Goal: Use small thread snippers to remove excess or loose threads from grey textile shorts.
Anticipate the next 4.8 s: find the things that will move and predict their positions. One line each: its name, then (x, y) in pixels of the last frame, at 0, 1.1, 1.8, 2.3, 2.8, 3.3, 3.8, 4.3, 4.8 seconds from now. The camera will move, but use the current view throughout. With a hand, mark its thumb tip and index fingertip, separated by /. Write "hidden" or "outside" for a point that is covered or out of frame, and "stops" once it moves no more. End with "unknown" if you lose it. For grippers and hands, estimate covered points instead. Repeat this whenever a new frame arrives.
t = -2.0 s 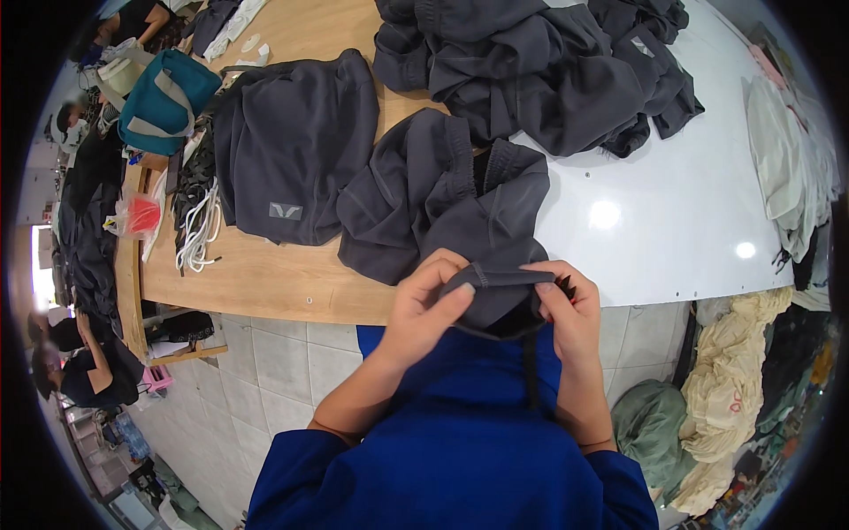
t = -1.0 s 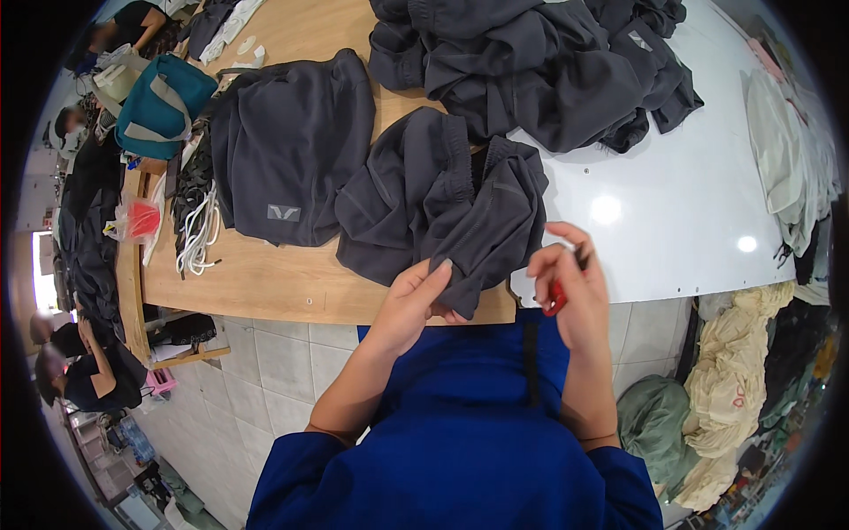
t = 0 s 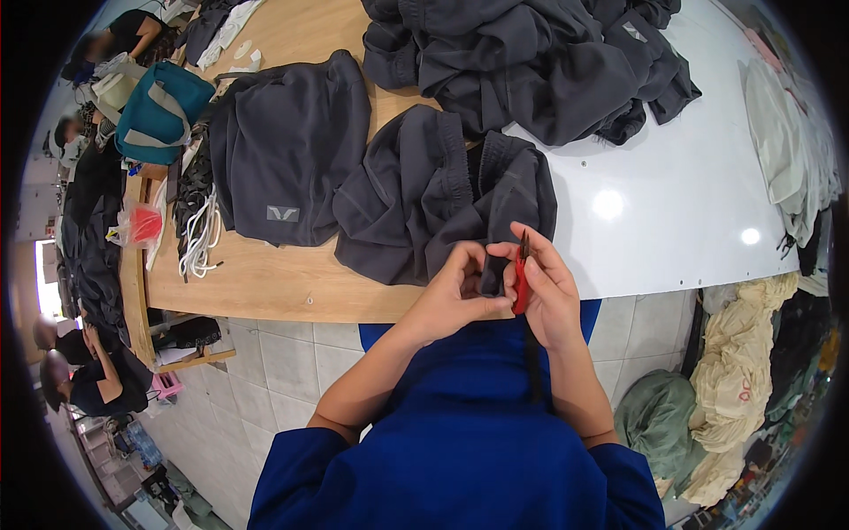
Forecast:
red and black thread snippers: (521, 280) (523, 290) (521, 285) (521, 284) (522, 284) (560, 296) (594, 271) (592, 259) (531, 280)
left hand: (506, 302)/(495, 255) (444, 255)/(450, 236) (454, 258)/(454, 241) (459, 257)/(456, 242) (461, 258)/(461, 239) (459, 259)/(460, 237) (451, 256)/(459, 233) (439, 255)/(473, 244) (445, 255)/(475, 244)
right hand: (529, 259)/(514, 225) (510, 292)/(515, 270) (517, 290)/(520, 268) (519, 292)/(522, 267) (522, 289)/(523, 267) (525, 288)/(538, 259) (571, 256)/(564, 245) (589, 237)/(570, 231) (506, 276)/(517, 255)

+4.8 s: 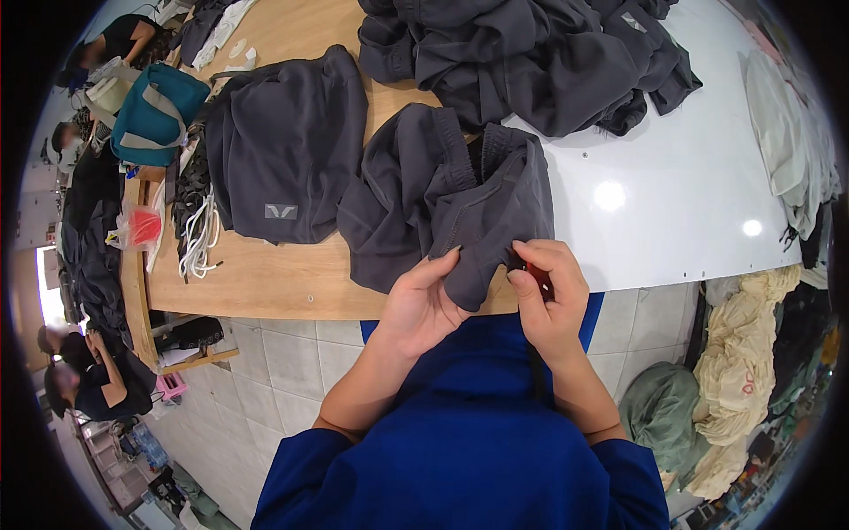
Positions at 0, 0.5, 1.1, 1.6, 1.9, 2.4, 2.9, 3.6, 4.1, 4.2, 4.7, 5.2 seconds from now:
red and black thread snippers: (533, 274) (532, 278) (520, 280) (525, 315) (524, 309) (546, 295) (528, 339) (543, 288) (532, 293) (532, 293) (531, 299) (524, 300)
right hand: (508, 270)/(518, 249) (507, 271)/(515, 254) (495, 293)/(500, 244) (512, 291)/(510, 284) (489, 300)/(496, 281) (513, 278)/(520, 264) (489, 306)/(498, 293) (520, 291)/(533, 265) (510, 292)/(522, 265) (510, 292)/(524, 266) (505, 295)/(521, 268) (506, 295)/(517, 274)

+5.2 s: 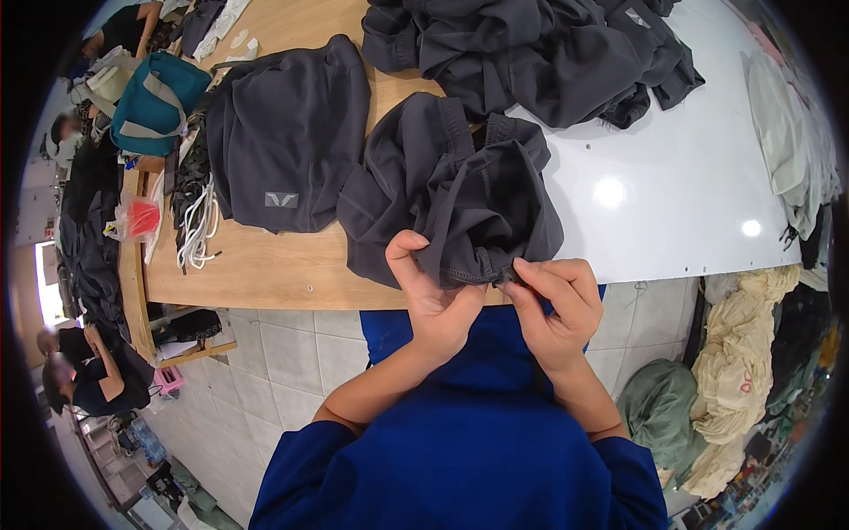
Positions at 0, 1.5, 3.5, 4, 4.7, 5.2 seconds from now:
red and black thread snippers: (528, 289) (542, 278) (527, 278) stops
left hand: (479, 284)/(420, 236) (484, 266)/(384, 192) (478, 269)/(410, 188) stops

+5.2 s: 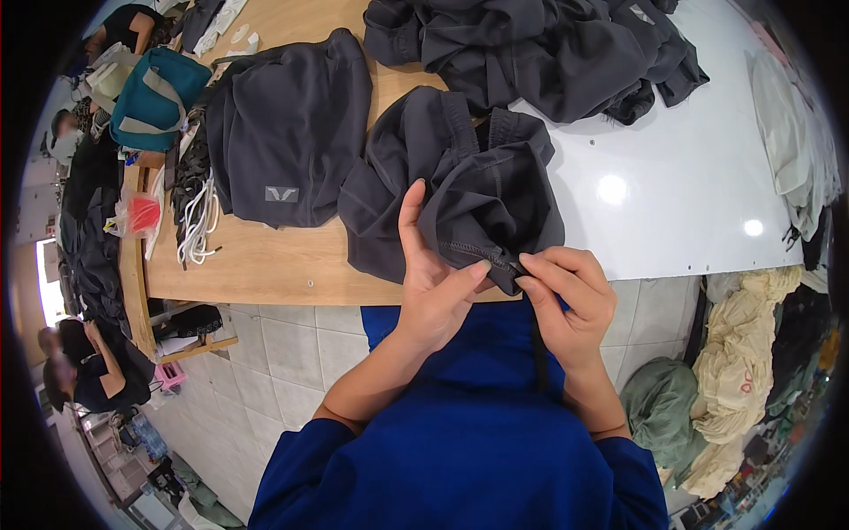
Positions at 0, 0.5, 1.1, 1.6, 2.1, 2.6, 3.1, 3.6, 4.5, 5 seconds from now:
red and black thread snippers: (527, 272) (578, 238) (583, 227) (590, 208) (557, 139) (575, 257) (642, 239) (455, 296) (606, 235) (584, 248)
grey shorts: (451, 185) (448, 188) (432, 145) (228, 98) (252, 103) stops
grey shorts: hidden hidden (580, 69) (580, 69) (566, 70) (502, 197) (468, 189) (307, 384) (483, 234) (497, 238)
left hand: (482, 265)/(417, 183) (354, 267)/(325, 203) (362, 145)/(369, 114) (247, 146)/(212, 151) (387, 219)/(384, 197) (425, 203)/(432, 194) (264, 209)/(293, 163) (127, 400)/(184, 448) (469, 212)/(468, 204) (492, 199)/(502, 185)
right hand: (522, 280)/(528, 258) (583, 245)/(579, 208) (590, 212)/(585, 194) (581, 200)/(583, 182) (541, 135)/(553, 134) (540, 252)/(549, 218) (621, 220)/(614, 227) (432, 333)/(403, 260) (586, 233)/(601, 189) (568, 256)/(583, 208)

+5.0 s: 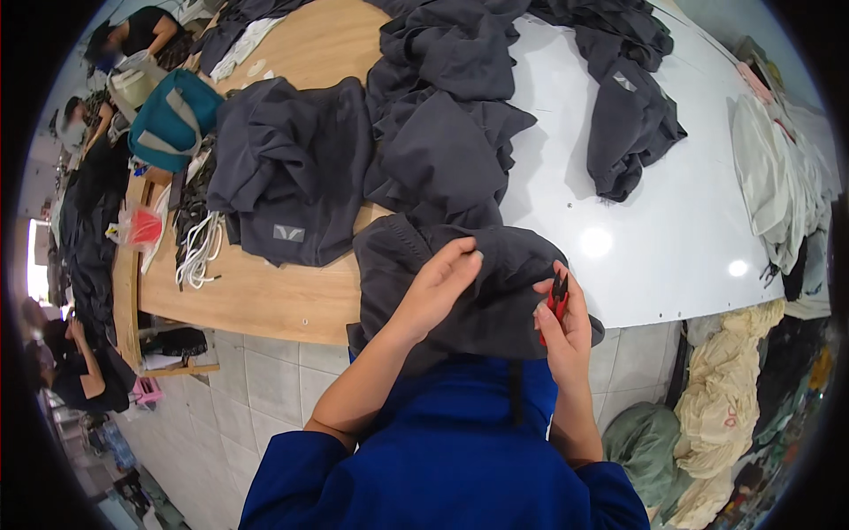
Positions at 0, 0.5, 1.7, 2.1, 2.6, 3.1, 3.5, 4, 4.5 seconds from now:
red and black thread snippers: (556, 301) (533, 295) (529, 313) (529, 316) (530, 317) (527, 319) (533, 307) (564, 288) (542, 296)
grey shorts: (475, 294) (472, 290) (477, 287) (475, 290) (469, 293) (471, 295) (476, 294) (477, 292) (461, 274)
left hand: (473, 258)/(483, 245) (473, 278)/(464, 235) (486, 294)/(429, 221) (486, 298)/(427, 226) (483, 301)/(424, 229) (481, 304)/(422, 231) (475, 301)/(420, 227) (426, 270)/(401, 209) (394, 240)/(395, 216)
right hand: (541, 309)/(556, 266) (531, 306)/(532, 269) (516, 305)/(525, 280) (514, 304)/(524, 282) (513, 307)/(523, 283) (512, 307)/(520, 287) (512, 303)/(527, 275) (527, 289)/(540, 257) (516, 287)/(510, 301)

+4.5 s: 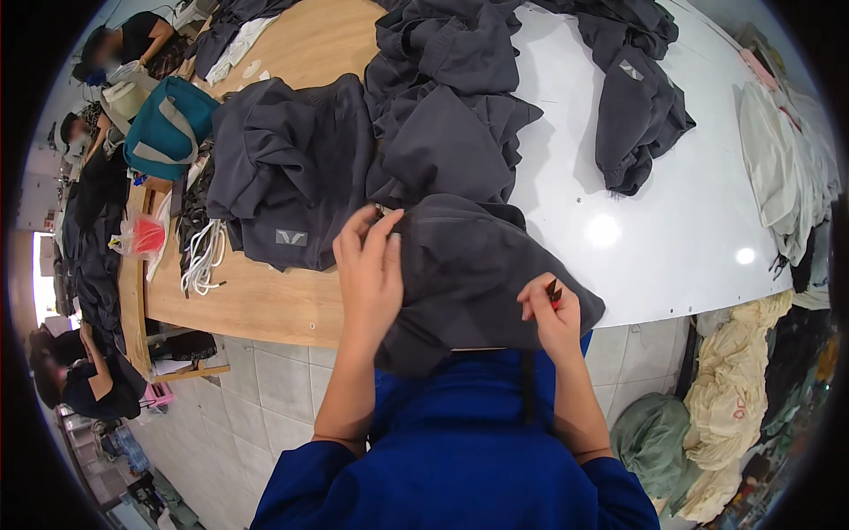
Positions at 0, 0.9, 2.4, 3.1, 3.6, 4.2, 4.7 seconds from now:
red and black thread snippers: (553, 295) (532, 302) (551, 318) (586, 295) (550, 328) (551, 326) (564, 338)
grey shorts: (471, 281) (476, 299) (478, 301) (478, 319) stops
left hand: (400, 242)/(401, 217) (479, 259)/(471, 243) (502, 315)/(487, 283) (495, 316)/(499, 306) (491, 308)/(494, 296) (492, 312)/(497, 302) (496, 331)/(504, 316)
right hand: (527, 287)/(521, 301) (509, 297)/(520, 279) (524, 303)/(530, 291) (563, 290)/(563, 281) (526, 323)/(539, 302) (520, 328)/(538, 303) (522, 327)/(529, 322)

